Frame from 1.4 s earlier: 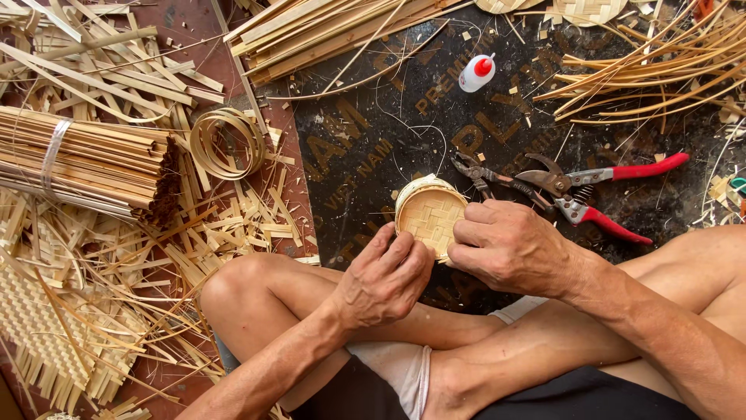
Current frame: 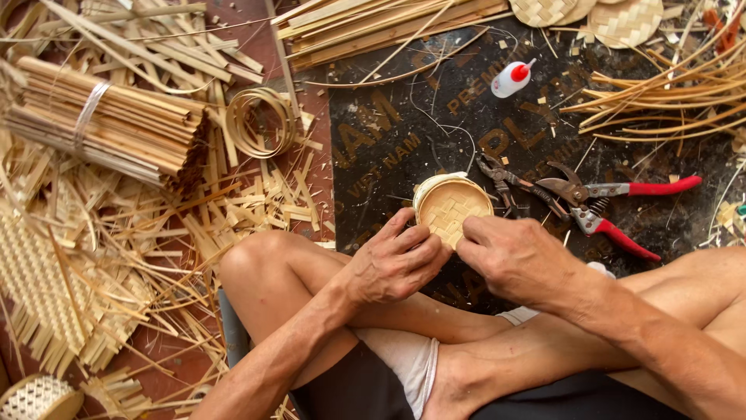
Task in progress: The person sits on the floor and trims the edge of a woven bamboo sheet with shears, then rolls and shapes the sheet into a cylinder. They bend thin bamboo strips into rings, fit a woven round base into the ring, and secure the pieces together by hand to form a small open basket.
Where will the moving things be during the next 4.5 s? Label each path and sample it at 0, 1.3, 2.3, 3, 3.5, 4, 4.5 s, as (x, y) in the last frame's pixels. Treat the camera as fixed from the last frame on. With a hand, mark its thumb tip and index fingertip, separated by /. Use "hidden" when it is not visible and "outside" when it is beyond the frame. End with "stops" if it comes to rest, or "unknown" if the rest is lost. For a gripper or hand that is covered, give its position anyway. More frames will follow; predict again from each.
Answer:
small round woven bamboo basket: (452, 211) (450, 211) (439, 200) stops
left hand: (433, 265)/(449, 246) (432, 266)/(442, 243) (408, 248)/(420, 226) (437, 243)/(418, 239) (435, 243)/(416, 241) (434, 241)/(425, 238) (438, 237)/(428, 237)
right hand: (476, 256)/(476, 252) (487, 238)/(485, 219) (480, 222)/(472, 186) (476, 223)/(472, 213) (470, 232)/(473, 219) (476, 230)/(471, 219) (467, 225)/(480, 224)

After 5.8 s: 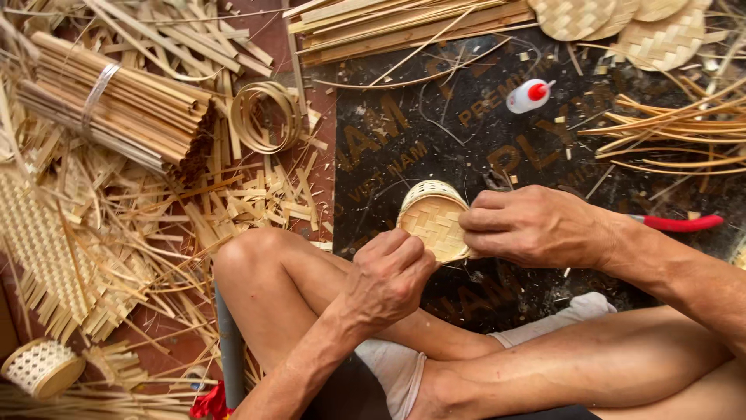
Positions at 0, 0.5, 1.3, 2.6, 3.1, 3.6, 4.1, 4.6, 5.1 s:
left hand: (430, 266)/(425, 266) (439, 266)/(426, 269) (439, 260)/(428, 263) (433, 264)/(414, 272) (428, 264)/(413, 274) (431, 265)/(420, 269) (428, 263)/(417, 268) (427, 261)/(418, 265) (414, 265)/(426, 253)
right hand: (493, 253)/(473, 240) (489, 253)/(472, 238) (475, 253)/(476, 235) (468, 264)/(470, 248) (456, 259)/(480, 265) (457, 254)/(478, 261) (479, 248)/(464, 238) (463, 248)/(472, 235) (469, 241)/(467, 234)

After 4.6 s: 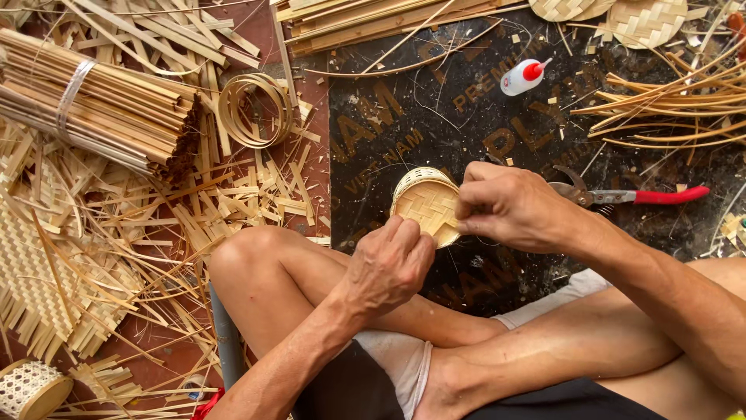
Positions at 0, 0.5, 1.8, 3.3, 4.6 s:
small round woven bamboo basket: (428, 208) (432, 203) (434, 197) (439, 194) (430, 227)
left hand: (427, 245)/(418, 250) (414, 250)/(425, 237) (419, 231)/(399, 200) (436, 228)/(390, 192) (409, 202)/(406, 202)
right hand: (461, 230)/(469, 216) (466, 223)/(463, 217) (461, 231)/(468, 219) (472, 213)/(476, 211) (411, 201)/(408, 194)

